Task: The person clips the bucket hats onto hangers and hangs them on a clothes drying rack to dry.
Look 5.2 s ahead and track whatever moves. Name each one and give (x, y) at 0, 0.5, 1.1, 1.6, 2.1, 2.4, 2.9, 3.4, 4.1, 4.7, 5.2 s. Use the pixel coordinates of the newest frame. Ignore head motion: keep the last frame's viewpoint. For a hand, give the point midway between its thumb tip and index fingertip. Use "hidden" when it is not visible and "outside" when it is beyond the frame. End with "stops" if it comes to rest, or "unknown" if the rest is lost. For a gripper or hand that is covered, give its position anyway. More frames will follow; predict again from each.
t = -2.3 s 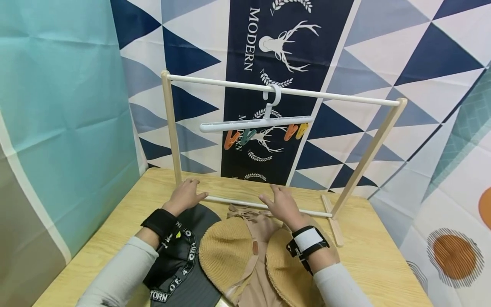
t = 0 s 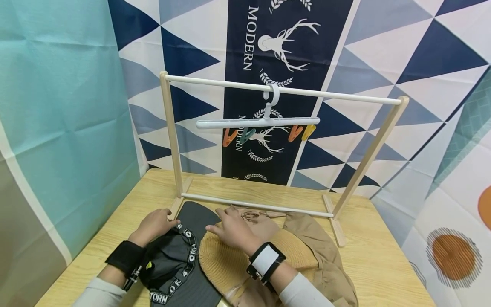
dark gray bucket hat with lettered band: (181, 257) (179, 255) (177, 257) (173, 257) (171, 256) (171, 255) (172, 254) (172, 255) (170, 254) stops
left hand: (182, 219) (180, 223) (176, 228) (177, 231) (177, 231) (177, 233) (177, 235) (173, 238) (170, 239) stops
right hand: (219, 218) (207, 226) (188, 241) (180, 258) (174, 273) (173, 277) (175, 279) (176, 278) (182, 270) (182, 267) (180, 265)

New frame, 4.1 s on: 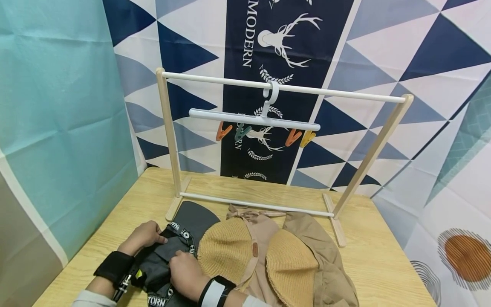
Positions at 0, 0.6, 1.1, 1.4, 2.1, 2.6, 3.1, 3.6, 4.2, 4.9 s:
dark gray bucket hat with lettered band: (168, 256) (167, 254) (166, 254) (166, 252) (167, 246) (166, 244) (166, 240) (166, 236) (167, 231) (172, 218)
left hand: (169, 240) (167, 238) (168, 236) (167, 233) (174, 222) (176, 214) (176, 208) (175, 201) (177, 193) (182, 177)
right hand: (181, 272) (180, 269) (178, 267) (178, 265) (181, 256) (180, 252) (180, 246) (179, 241) (180, 236) (186, 225)

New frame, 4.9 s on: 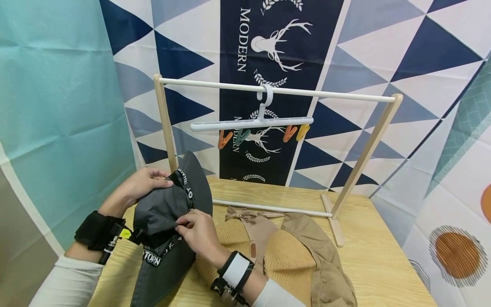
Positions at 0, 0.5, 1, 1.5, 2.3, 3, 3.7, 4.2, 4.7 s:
dark gray bucket hat with lettered band: (170, 220) (173, 210) (181, 203) (188, 203) (200, 204) (205, 207) (207, 209) (209, 208) (217, 206)
left hand: (180, 180) (184, 171) (188, 163) (194, 161) (205, 164) (200, 164) (216, 176) (215, 172) (224, 167)
right hand: (184, 226) (187, 216) (195, 208) (202, 205) (216, 199) (221, 195) (226, 192) (226, 192) (235, 191)

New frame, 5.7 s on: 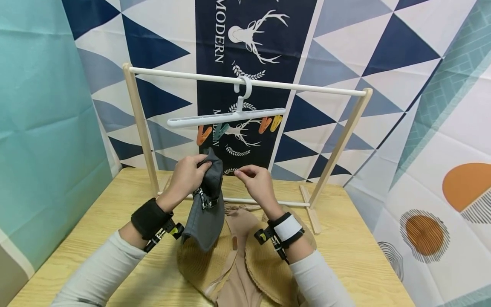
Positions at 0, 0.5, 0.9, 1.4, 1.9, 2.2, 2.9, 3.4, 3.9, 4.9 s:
dark gray bucket hat with lettered band: (206, 200) (214, 196) (220, 193) (227, 194) (231, 191) (234, 188) (239, 188) stops
left hand: (218, 160) (227, 156) (233, 154) (241, 155) (246, 152) (250, 149) (254, 147) stops
right hand: (243, 172) (258, 159) (266, 155) (276, 150) (280, 144) (283, 139) (288, 135) (288, 126) (288, 123) (285, 130)

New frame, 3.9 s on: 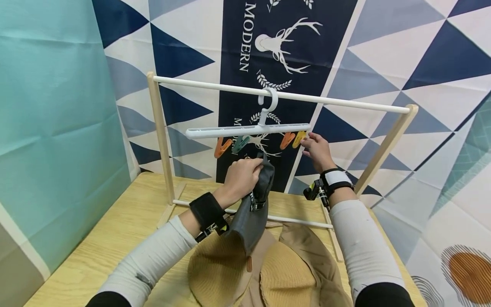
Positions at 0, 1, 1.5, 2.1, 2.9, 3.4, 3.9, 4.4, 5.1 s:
dark gray bucket hat with lettered band: (254, 205) (257, 206) (261, 208) (261, 210) (266, 214) (266, 215) (267, 214) (269, 212) (272, 211)
left hand: (272, 163) (276, 163) (281, 165) (283, 166) (289, 169) (292, 172) (296, 173) (301, 168) (299, 164)
right hand: (313, 135) (310, 142) (309, 150) (310, 154) stops

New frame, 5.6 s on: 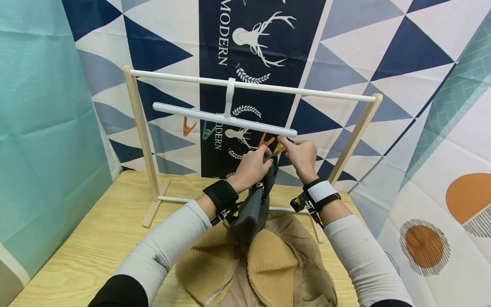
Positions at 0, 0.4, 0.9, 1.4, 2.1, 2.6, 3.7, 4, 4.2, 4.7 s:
dark gray bucket hat with lettered band: (255, 201) (254, 202) (251, 203) (250, 204) (249, 207) (248, 206) (243, 211) (242, 213) (241, 218) (241, 218)
left hand: (280, 157) (279, 159) (273, 162) (272, 163) (269, 167) (266, 170) (252, 178) (247, 182) (244, 184) (232, 192)
right hand: (291, 146) (290, 147) (284, 151) (281, 154) (279, 162) (275, 166) (260, 184) (255, 188) (250, 191) (231, 196)

